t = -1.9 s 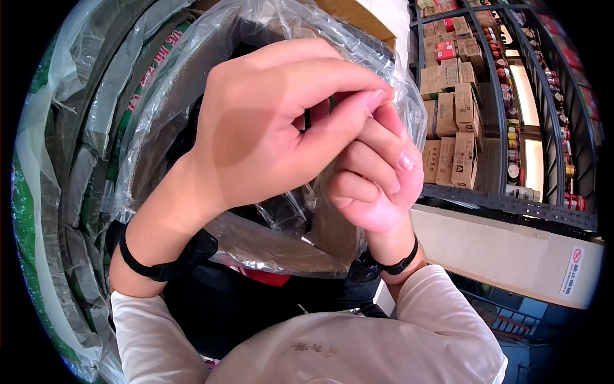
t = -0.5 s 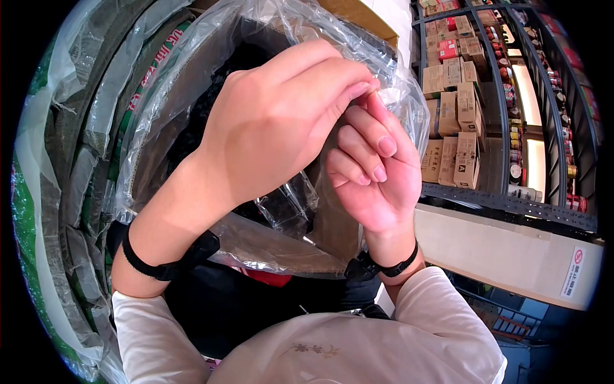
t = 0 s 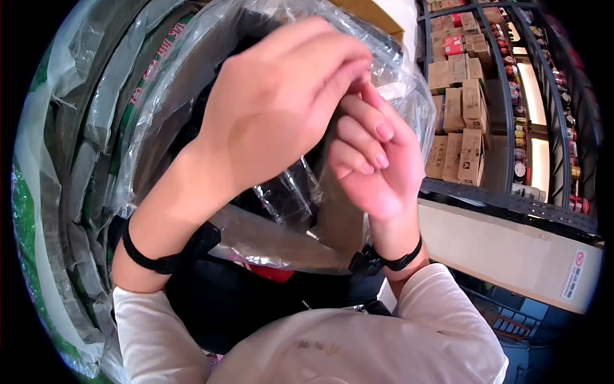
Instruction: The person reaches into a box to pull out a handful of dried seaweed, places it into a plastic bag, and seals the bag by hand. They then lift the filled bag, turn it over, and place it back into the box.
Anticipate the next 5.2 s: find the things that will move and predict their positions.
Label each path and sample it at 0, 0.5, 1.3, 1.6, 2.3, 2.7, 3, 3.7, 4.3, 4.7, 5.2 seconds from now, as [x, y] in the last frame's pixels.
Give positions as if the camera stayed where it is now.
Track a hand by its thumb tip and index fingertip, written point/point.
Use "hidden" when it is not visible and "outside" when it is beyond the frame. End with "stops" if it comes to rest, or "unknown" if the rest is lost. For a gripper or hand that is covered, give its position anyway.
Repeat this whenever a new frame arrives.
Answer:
clear plastic zip bag: [289, 192] [278, 178] [287, 172] [290, 174] [286, 204] [273, 205] [261, 209] [265, 205] [282, 199] [275, 198] [270, 200]
left hand: [348, 63]/[361, 51] [313, 10]/[319, 24] [310, 166]/[295, 128] [297, 214]/[301, 148] [284, 157]/[275, 151] [291, 179]/[276, 161] [272, 180]/[262, 169] [268, 170]/[252, 163] [272, 166]/[251, 167] [264, 177]/[253, 171] [265, 168]/[257, 165]
right hand: [378, 82]/[377, 74] [292, 145]/[309, 145] [314, 142]/[310, 145] [320, 163]/[315, 162] [331, 211]/[336, 195] [292, 194]/[286, 186] [265, 205]/[254, 198] [281, 214]/[271, 206] [347, 144]/[350, 143] [304, 135]/[299, 134] [253, 158]/[263, 131]

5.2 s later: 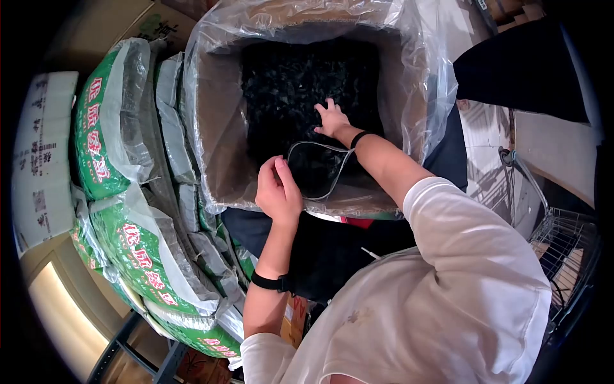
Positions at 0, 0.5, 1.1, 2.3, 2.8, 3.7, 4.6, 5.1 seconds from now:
clear plastic zip bag: [316, 169] [318, 169] [311, 170] [320, 169] [324, 179] [315, 174] stops
handful of black dried seaweed: [325, 111] [301, 69] [314, 147] hidden hidden hidden hidden hidden
left hand: [279, 156]/[279, 153] [268, 165]/[266, 156] [268, 173]/[262, 164] [285, 174]/[284, 164] stops
right hand: [316, 129]/[315, 103] [285, 90]/[299, 53] [309, 173]/[302, 131] [317, 165]/[312, 155] [311, 187]/[295, 170] [319, 172]/[313, 161] [324, 154]/[316, 149] [305, 155]/[298, 152]

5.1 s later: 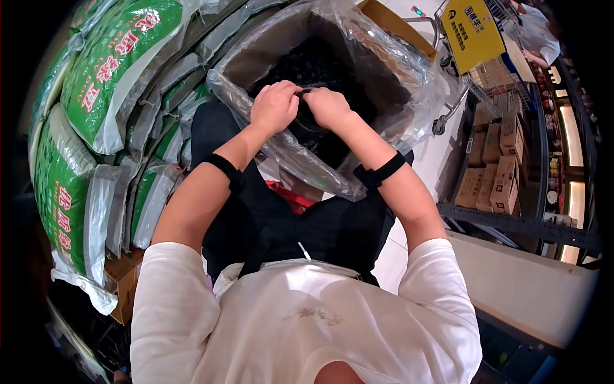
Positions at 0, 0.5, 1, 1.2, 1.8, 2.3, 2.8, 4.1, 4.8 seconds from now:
left hand: [294, 93]/[298, 89] [293, 91]/[298, 86] [294, 91]/[298, 87] [294, 94]/[297, 90] [293, 91]/[295, 89] [291, 90]/[295, 86] [291, 91]/[293, 88] [307, 120]/[312, 76] [310, 105]/[322, 76]
right hand: [311, 103]/[308, 99] [320, 95]/[317, 88] [339, 107]/[333, 105] [329, 111]/[324, 109] [318, 121]/[318, 110] [308, 111]/[307, 99] [301, 115]/[298, 101] [319, 94]/[317, 87] [328, 115]/[329, 108]

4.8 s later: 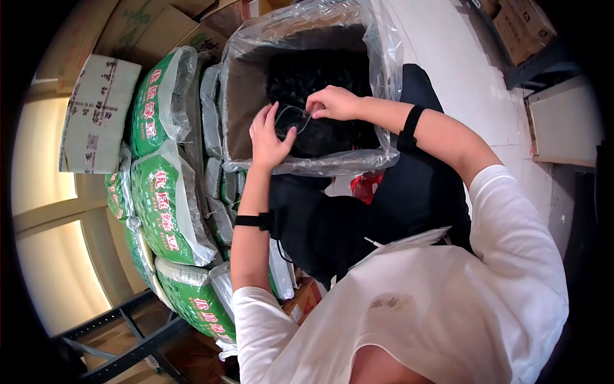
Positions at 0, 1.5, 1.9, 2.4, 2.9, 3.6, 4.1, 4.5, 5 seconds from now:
clear plastic zip bag: [309, 130] [323, 133] [322, 133] [324, 132] [271, 84] [258, 101] [253, 99] [271, 108] [283, 102]
left hand: [295, 126]/[277, 102] [311, 122]/[306, 115] [303, 119]/[299, 116] [306, 115]/[302, 112] [210, 105]/[212, 105] [186, 119]/[191, 120] [181, 110]/[184, 108] [213, 112]/[213, 110] [240, 95]/[238, 91]
right hand: [316, 116]/[312, 110] [316, 121]/[313, 110] [315, 114]/[312, 103] [314, 117]/[311, 105] [337, 47]/[336, 47] [312, 65]/[309, 79] [318, 56]/[319, 61] [323, 55]/[326, 60] [315, 63]/[317, 59]

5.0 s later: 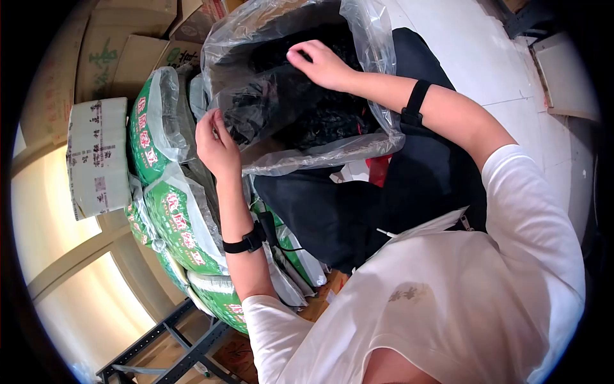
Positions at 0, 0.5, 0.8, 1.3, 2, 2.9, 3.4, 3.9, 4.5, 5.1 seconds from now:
clear plastic zip bag: [267, 104] [286, 107] [289, 112] [259, 97] [245, 98] [271, 91] [243, 42] [259, 54] [248, 69] [243, 66]
left hand: [218, 111]/[216, 108] [253, 105]/[227, 90] [272, 110]/[231, 92] [212, 116]/[205, 114] [177, 142]/[175, 132] [201, 107]/[167, 109] [207, 121]/[243, 91] [227, 114]/[238, 101] [237, 107]/[239, 95] [236, 114]/[230, 96]
right hand: [290, 53]/[294, 46] [288, 83]/[284, 79] [287, 90]/[283, 87] [297, 42]/[300, 38] [304, 26]/[276, 52] [256, 73]/[252, 65] outside outside [196, 7]/[193, 10] outside

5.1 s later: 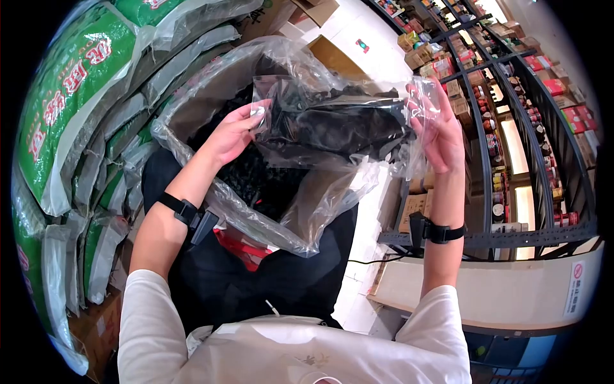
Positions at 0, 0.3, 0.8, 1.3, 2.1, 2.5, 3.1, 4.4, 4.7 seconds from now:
clear plastic zip bag: [341, 125] [344, 130] [332, 139] [329, 130] [317, 149] [310, 151] [308, 146] [315, 150] [326, 154]
left hand: [259, 112]/[269, 95] [258, 107]/[268, 94] [260, 107]/[272, 91] [256, 101]/[267, 103] [265, 108]/[270, 107] [262, 112]/[271, 114] [262, 106]/[270, 112] [257, 101]/[272, 107] [262, 109]/[267, 100]
right hand: [432, 109]/[429, 76] [413, 114]/[430, 110] [364, 151]/[365, 109] [357, 145]/[387, 104] [353, 162]/[359, 134] [337, 181]/[342, 142] [326, 172]/[346, 128] [336, 166]/[345, 131] [355, 171]/[355, 120]

